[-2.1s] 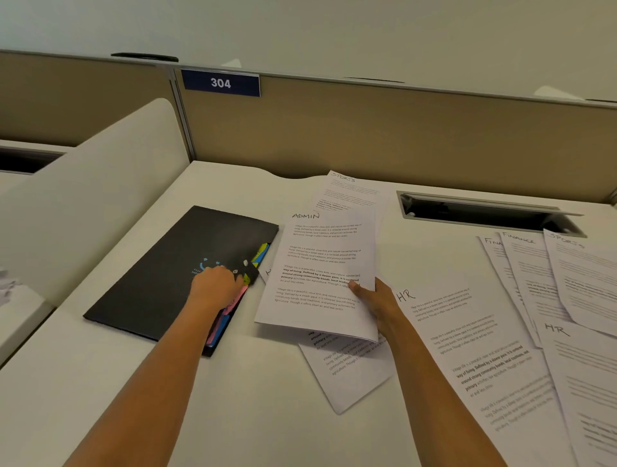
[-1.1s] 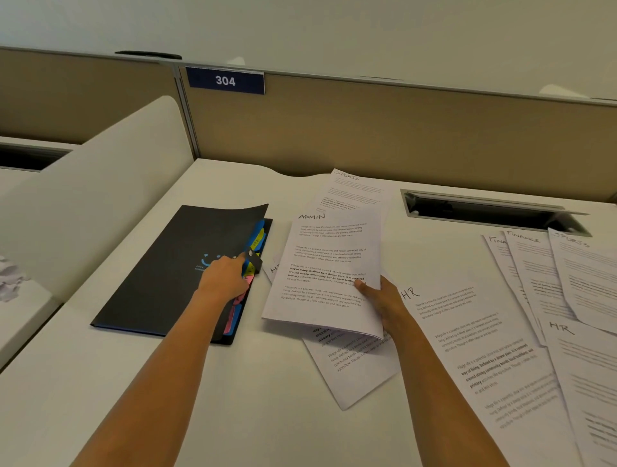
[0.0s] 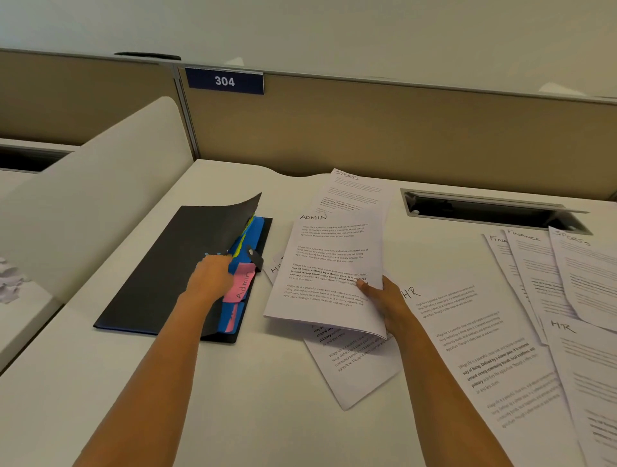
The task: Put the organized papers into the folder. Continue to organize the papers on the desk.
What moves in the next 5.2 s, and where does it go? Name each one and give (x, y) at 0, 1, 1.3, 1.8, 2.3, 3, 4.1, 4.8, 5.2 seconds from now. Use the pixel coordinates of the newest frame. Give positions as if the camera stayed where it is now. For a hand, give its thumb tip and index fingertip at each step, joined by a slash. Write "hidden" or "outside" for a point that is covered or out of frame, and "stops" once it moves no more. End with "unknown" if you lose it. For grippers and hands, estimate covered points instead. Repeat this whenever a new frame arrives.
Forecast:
black expanding folder with smiley: (183, 272) (179, 262) (178, 262) (190, 264) (191, 264) (191, 267) (258, 261) stops
stack of papers marked ADMIN: (331, 273) (263, 240) (243, 261) (244, 248) (249, 243) hidden hidden hidden hidden
printed paper marked HR: (484, 362) (484, 362) (484, 362) (484, 362) (484, 362) (484, 362) (484, 362) (501, 357) (546, 291)
printed paper marked HR: (590, 390) (590, 390) (590, 390) (590, 390) (590, 390) (590, 390) (590, 390) (590, 390) outside
left hand: (224, 270)/(227, 258) (222, 255)/(224, 240) (227, 254)/(230, 247) (234, 256)/(236, 249) (234, 259)/(236, 246) (244, 278)/(241, 270) (433, 308)/(401, 286) (442, 295)/(426, 285) (472, 233)/(453, 228)
right hand: (357, 281)/(359, 273) (288, 237)/(293, 231) (264, 261)/(266, 255) (235, 265)/(234, 267) (235, 273)/(247, 269) (326, 263)/(328, 255) (565, 324)/(568, 311) (568, 332)/(568, 317) outside

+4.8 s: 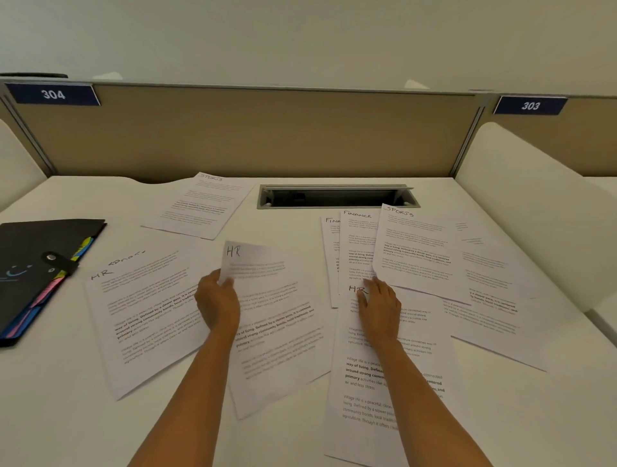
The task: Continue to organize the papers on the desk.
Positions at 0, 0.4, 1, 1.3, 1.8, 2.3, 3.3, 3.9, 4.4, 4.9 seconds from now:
printed paper marked HR: (277, 323) (258, 254) (299, 278) (291, 311) (263, 323) (298, 305) (302, 210) (304, 247) (319, 270) (322, 274)
printed paper marked HR: (386, 371) (388, 369) (388, 376) (430, 326) (340, 300) (300, 309) (302, 209) (303, 245) (319, 269) (322, 273)
printed paper marked HR: (152, 316) (152, 316) (152, 316) (152, 316) (152, 316) (152, 316) (152, 316) (152, 316) (164, 312) (179, 299)
printed paper marked SPORTS: (135, 256) (135, 256) (135, 256) (135, 256) (135, 256) (135, 256) (135, 256) (135, 256) (135, 256) (214, 252)
left hand: (226, 274)/(219, 268) (197, 211)/(197, 210) (234, 258)/(224, 242) (236, 281)/(231, 266) (242, 264)/(245, 265) (250, 258)/(248, 251) (272, 193)/(268, 186) (235, 215)/(233, 211) (221, 275)/(199, 273) (193, 284)/(166, 273)
right hand: (362, 292)/(367, 280) (401, 299)/(422, 286) (422, 309)/(439, 302) (455, 242)/(451, 233) (354, 231)/(353, 222) (323, 250)/(339, 245) (328, 216)/(331, 207) (331, 233)/(334, 228) (340, 257)/(345, 252) (346, 265)/(352, 259)

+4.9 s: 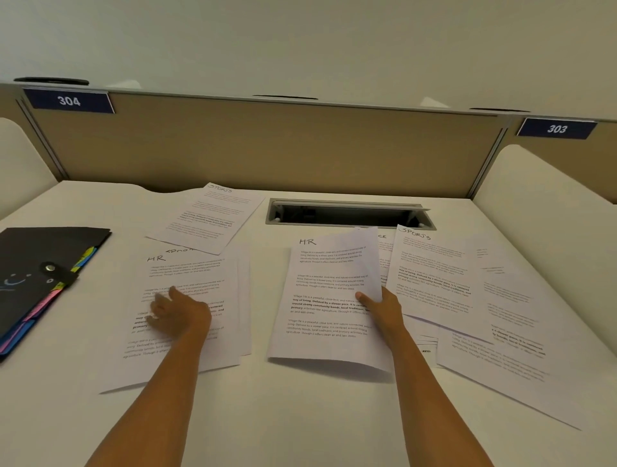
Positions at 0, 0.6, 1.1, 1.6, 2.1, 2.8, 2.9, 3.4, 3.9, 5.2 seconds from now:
printed paper marked HR: (331, 299) (329, 303) (329, 304) (330, 304) (330, 306) (323, 296) (323, 297) (306, 273) (307, 273) (293, 248)
printed paper marked HR: (178, 318) (166, 319) (173, 317) (180, 313) (190, 248) (324, 296) (324, 297) (307, 272) (308, 273) (295, 247)
printed paper marked SPORTS: (439, 281) (439, 281) (439, 281) (439, 281) (439, 281) (439, 281) (439, 281) (439, 278) (391, 267) (262, 304)
printed paper marked SPORTS: (217, 274) (184, 287) stops
left hand: (194, 304)/(166, 291) (181, 302)/(107, 315) (165, 306)/(111, 312) (156, 313)/(122, 318) (151, 209)/(148, 206) (276, 273)/(269, 268) (279, 279)/(264, 273) (266, 272)/(257, 266) (266, 274)/(261, 266) (254, 260)/(256, 251)
right hand: (357, 291)/(363, 285) (357, 294)/(363, 288) (357, 294)/(363, 288) (356, 294)/(362, 288) (355, 294)/(362, 288) (356, 291)/(354, 297) (357, 291)/(355, 296) (381, 297)/(396, 281) (364, 286)/(374, 278) (373, 280)/(382, 271)

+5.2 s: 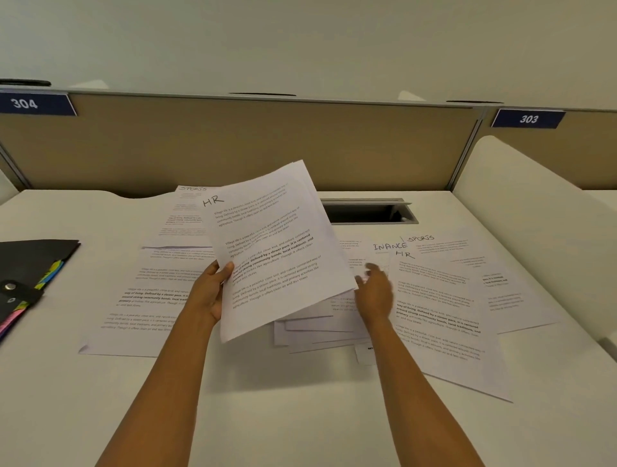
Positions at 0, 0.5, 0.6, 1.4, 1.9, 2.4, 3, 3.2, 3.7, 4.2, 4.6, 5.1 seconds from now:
printed paper marked HR: (275, 250) (290, 291) (293, 299) (290, 307) (299, 291) (299, 218) (303, 248) (281, 222) (277, 222) (309, 262) stops
printed paper marked HR: (275, 250) (290, 291) (293, 299) hidden hidden hidden hidden hidden hidden hidden hidden hidden
printed paper marked HR: (443, 320) (447, 316) (444, 317) (294, 302) (299, 287) hidden hidden hidden hidden hidden hidden hidden
left hand: (234, 265)/(236, 255) (248, 293)/(246, 284) (250, 298)/(248, 289) (251, 280)/(258, 286) (259, 286)/(262, 283) (272, 232)/(268, 218) (279, 244)/(278, 228) (254, 224)/(252, 212) (257, 236)/(243, 218) (249, 250)/(243, 240) (240, 236)/(238, 231) (234, 241)/(232, 235)
right hand: (358, 278)/(366, 268) (388, 305)/(404, 286) (389, 308)/(398, 288) (269, 284)/(272, 286) (330, 280)/(334, 282) (338, 230)/(342, 223) (328, 253)/(330, 240) (338, 253)/(335, 247) (331, 245)/(334, 231) (359, 244)/(366, 235) (368, 240)/(372, 232) (369, 243)/(373, 238)

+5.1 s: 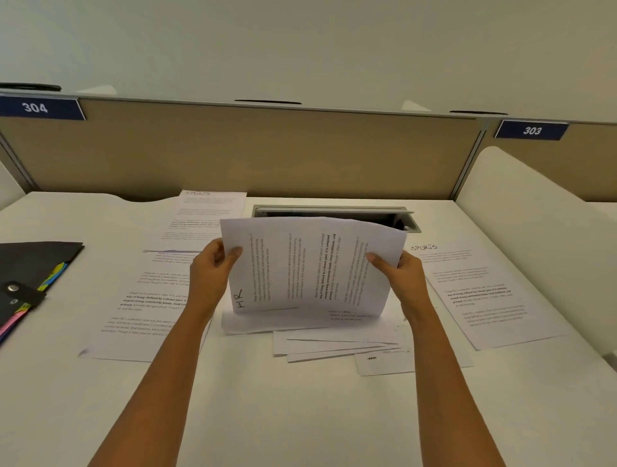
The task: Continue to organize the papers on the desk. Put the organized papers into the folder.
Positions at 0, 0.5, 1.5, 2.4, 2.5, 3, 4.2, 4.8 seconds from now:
black expanding folder with smiley: (28, 282) (28, 282) (28, 282) (28, 282) (28, 282) outside outside outside
printed paper marked HR: (310, 267) (291, 255) (178, 276) (93, 313) (88, 315) (83, 304) (9, 306) (12, 299)
left hand: (237, 247)/(235, 241) (265, 262)/(266, 256) (126, 241)/(135, 237) outside (1, 335)/outside outside outside outside
right hand: (371, 252)/(375, 247) (335, 276)/(346, 274) (205, 256)/(216, 248) (117, 301)/(141, 292) (113, 302)/(138, 294) (107, 293)/(131, 286) (27, 278)/(52, 271) (14, 288)/(43, 280)

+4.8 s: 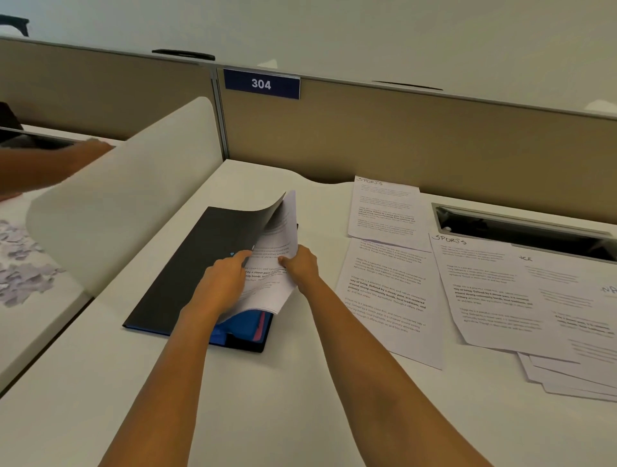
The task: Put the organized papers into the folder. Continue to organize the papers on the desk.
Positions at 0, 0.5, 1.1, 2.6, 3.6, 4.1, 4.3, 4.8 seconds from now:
black expanding folder with smiley: (200, 273) (199, 272) (206, 271) (210, 274) (216, 271) (208, 265) stops
left hand: (241, 262)/(249, 245) (242, 258)/(250, 242) (242, 263)/(249, 241) (245, 265)/(248, 239) (271, 285)/(274, 267) (312, 270)/(307, 256) (378, 280)/(375, 266) (489, 319)/(480, 302)
right hand: (278, 257)/(287, 252) (274, 268)/(279, 263) (253, 271)/(258, 270) (240, 282)/(251, 279) (291, 271)/(297, 264) (418, 282)/(425, 271) (476, 301)/(484, 290) (594, 336)/(608, 325)

